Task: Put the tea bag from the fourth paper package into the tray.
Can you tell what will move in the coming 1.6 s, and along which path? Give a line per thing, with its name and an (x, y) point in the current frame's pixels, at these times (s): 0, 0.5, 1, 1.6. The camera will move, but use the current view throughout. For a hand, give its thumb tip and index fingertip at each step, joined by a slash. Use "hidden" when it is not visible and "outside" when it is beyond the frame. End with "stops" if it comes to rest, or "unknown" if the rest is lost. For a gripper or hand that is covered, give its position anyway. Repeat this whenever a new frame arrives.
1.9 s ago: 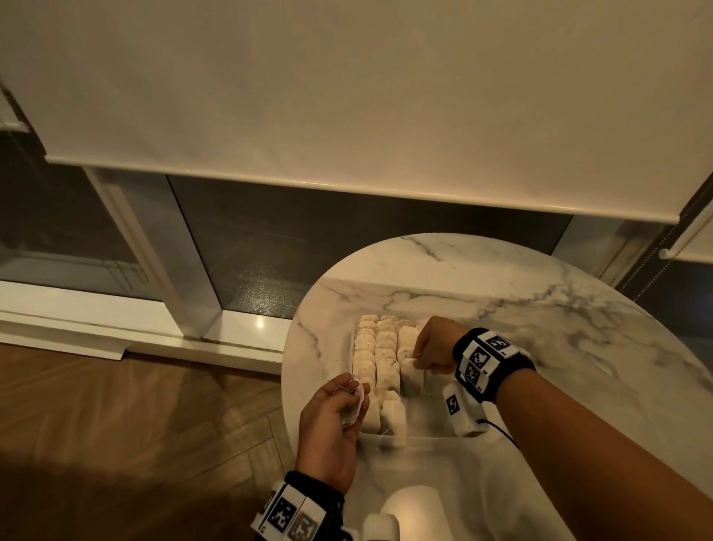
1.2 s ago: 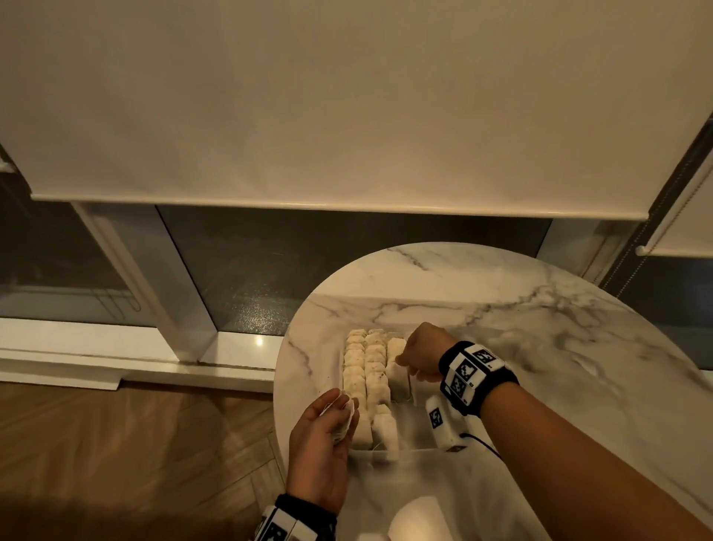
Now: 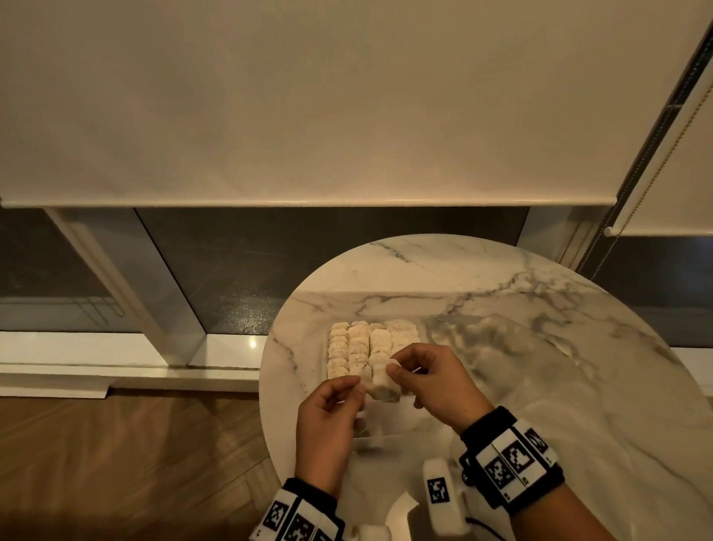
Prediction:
left hand: (360, 389)/(360, 379) (335, 414)/(333, 385) (334, 414)/(332, 385) (332, 398)/(317, 380)
right hand: (389, 367)/(391, 371) (385, 374)/(386, 367) (395, 365)/(395, 366) (424, 368)/(417, 369)

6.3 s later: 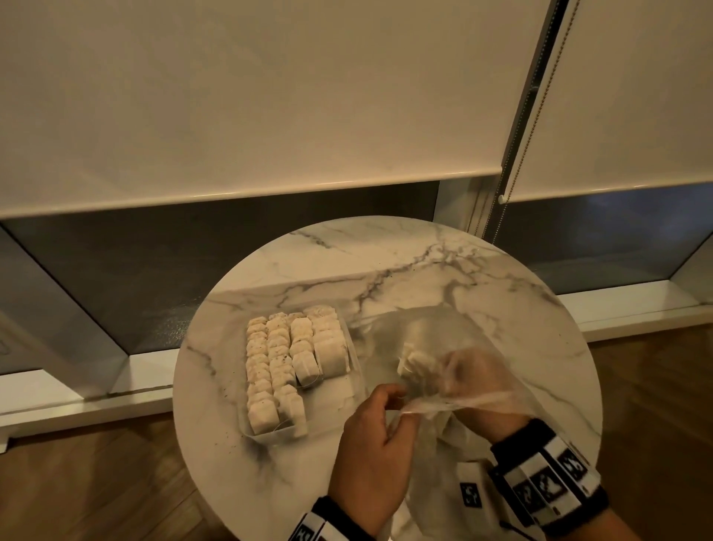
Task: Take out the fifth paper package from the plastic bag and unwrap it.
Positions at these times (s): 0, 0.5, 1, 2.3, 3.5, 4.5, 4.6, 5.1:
clear plastic bag: (446, 374) (445, 371) (432, 356) (451, 362) (455, 362) (435, 393) (464, 359) (464, 359)
bunch of tea bags: hidden hidden hidden hidden (453, 384) (481, 348) (473, 346) (418, 331)
white tea bag: hidden hidden hidden hidden hidden (435, 422) (417, 398) (391, 383)
left hand: (413, 404)/(414, 387) (419, 361)/(432, 401) (426, 344)/(432, 359) (444, 425)/(435, 411) (406, 383)/(411, 382) (428, 466)/(451, 438) (407, 444)/(424, 388) (391, 385)/(397, 391)
right hand: (429, 372)/(438, 387) (442, 395)/(438, 394) (435, 384)/(431, 367) (451, 385)/(459, 362) (464, 388)/(457, 389) (457, 343)/(450, 320) (448, 343)/(443, 316) (403, 312)/(395, 304)

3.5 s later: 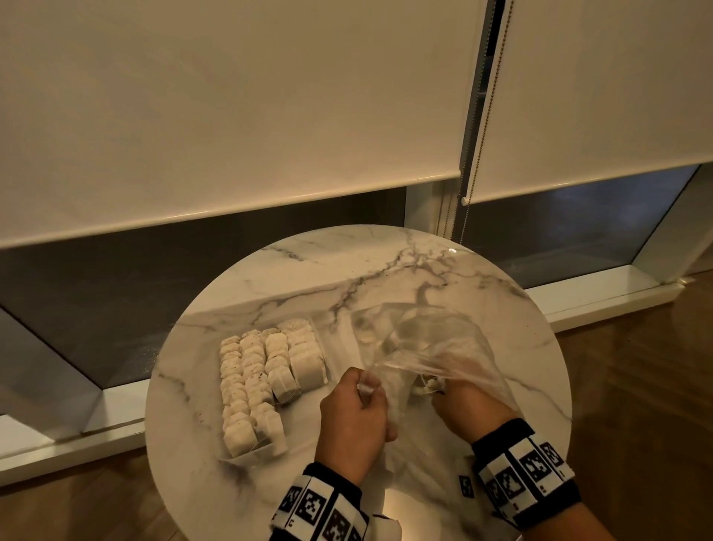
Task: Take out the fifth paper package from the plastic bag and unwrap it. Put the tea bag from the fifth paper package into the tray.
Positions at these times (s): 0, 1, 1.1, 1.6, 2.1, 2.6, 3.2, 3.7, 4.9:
clear plastic bag: (429, 363) (412, 395) (438, 359) stops
bunch of tea bags: (427, 385) (435, 347) (427, 346) (380, 336) (403, 324) (380, 372) (361, 397) (378, 385) (405, 381)
white tea bag: hidden (410, 425) (390, 403) (360, 391) (328, 386) (310, 372) (290, 356) (289, 357) (309, 354)
white tea bag: hidden hidden hidden hidden hidden hidden hidden (351, 362) (384, 357)
left hand: (379, 389)/(383, 387) (405, 469)/(426, 439) (382, 449)/(397, 392) (363, 393)/(368, 398) (325, 387)/(329, 398) (308, 372)/(311, 379) (293, 361)/(307, 362) (283, 364)/(295, 367) (305, 370)/(297, 346)
right hand: (437, 388)/(432, 389) (412, 345)/(404, 323) (403, 345)/(398, 320) (365, 319)/(357, 312) (402, 300)/(381, 294) (364, 361)/(358, 351) (340, 392)/(326, 373) (365, 372)/(354, 368) (397, 365)/(383, 361)

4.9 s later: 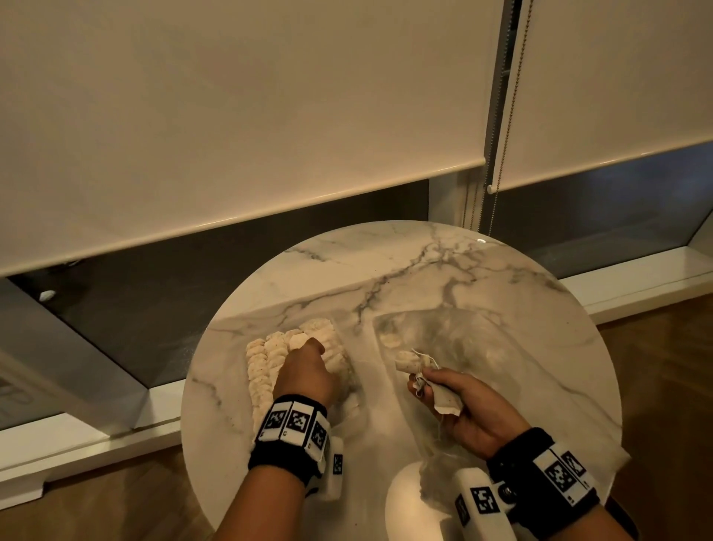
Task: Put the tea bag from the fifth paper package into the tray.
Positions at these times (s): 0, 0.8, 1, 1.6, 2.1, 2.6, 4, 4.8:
bunch of tea bags: (432, 387) (426, 390) (427, 391) (415, 388) (405, 410) (410, 409) (417, 409) (429, 413)
white tea bag: (333, 359) (335, 375) stops
white tea bag: (410, 361) (403, 366) (403, 366) (379, 362) (338, 372) (304, 380) (316, 398) (310, 393)
left hand: (329, 374)/(321, 350) (356, 390)/(350, 387) (355, 391)/(352, 380) (371, 391)/(371, 354) (343, 373)/(349, 380) (293, 374)/(296, 372) (328, 402)/(324, 399) (423, 432)/(431, 426)
right hand: (423, 371)/(408, 365) (417, 376)/(403, 376) (418, 375)/(404, 374) (411, 380)/(378, 376) (383, 400)/(366, 383) (393, 396)/(377, 384) (395, 392)/(384, 384) (405, 375)/(389, 382)

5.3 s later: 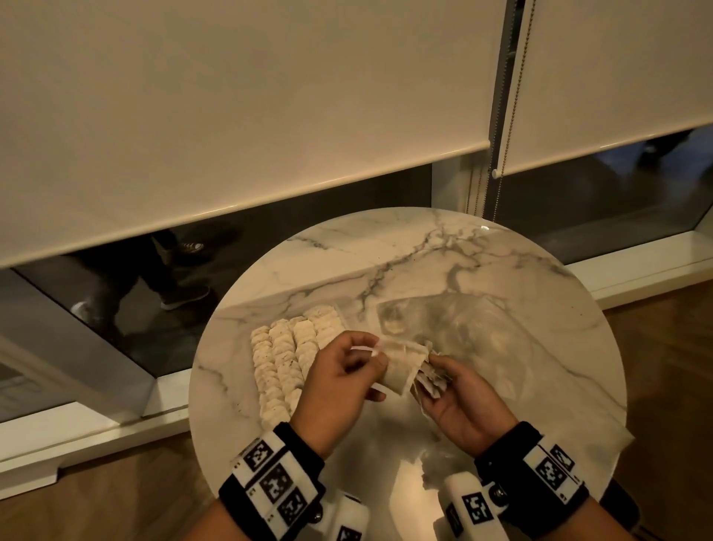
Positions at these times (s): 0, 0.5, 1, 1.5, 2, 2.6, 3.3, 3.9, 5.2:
bunch of tea bags: (431, 380) (422, 377) (421, 377) (420, 380) (418, 382) (414, 382) (413, 380) (402, 393) (415, 404)
white tea bag: (399, 364) (316, 362) (345, 367) (346, 369) (348, 373) stops
left hand: (381, 357)/(381, 346) (309, 348)/(307, 341) (336, 377)/(340, 365) (347, 365)/(336, 339) (357, 371)/(351, 366) (326, 360)/(325, 356) (361, 328)/(365, 321) (390, 362)/(378, 358) (364, 379)/(353, 355)
right hand: (425, 356)/(413, 351) (419, 362)/(409, 363) (419, 363)/(406, 365) (416, 364)/(403, 366) (414, 365)/(399, 367) (411, 365)/(398, 368) (414, 363)/(392, 364) (399, 375)/(378, 372) (392, 371)/(393, 375)

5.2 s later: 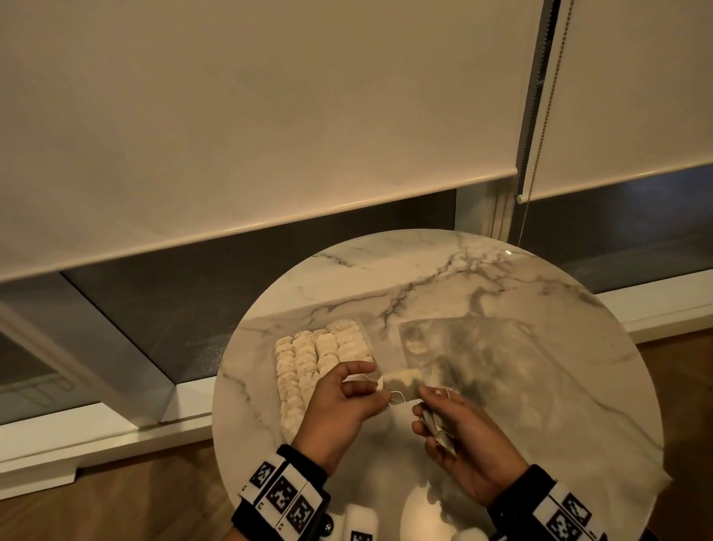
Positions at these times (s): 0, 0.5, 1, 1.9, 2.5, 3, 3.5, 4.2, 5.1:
bunch of tea bags: (439, 426) (446, 430) (450, 430) (452, 427) (441, 404) (414, 416) (409, 430) (429, 422) (431, 422)
white tea bag: (400, 385) (334, 385) (344, 406) hidden hidden hidden hidden hidden hidden
white tea bag: hidden hidden hidden hidden hidden hidden (411, 405) (366, 385) (367, 400)
left hand: (387, 397)/(377, 372) (322, 369)/(334, 364) (330, 389)/(343, 384) (375, 405)/(357, 409) (401, 375)/(403, 375) (418, 423)/(434, 395) (405, 400)/(409, 404) (352, 384)/(353, 382) (354, 405)/(350, 402)
right hand: (416, 390)/(417, 394) (421, 401)/(416, 403) (426, 403)/(419, 404) (432, 401)/(421, 400) (457, 376)/(425, 377) (417, 421)/(395, 387) (413, 435)/(397, 380) (424, 422)/(419, 383) (427, 416)/(422, 384)

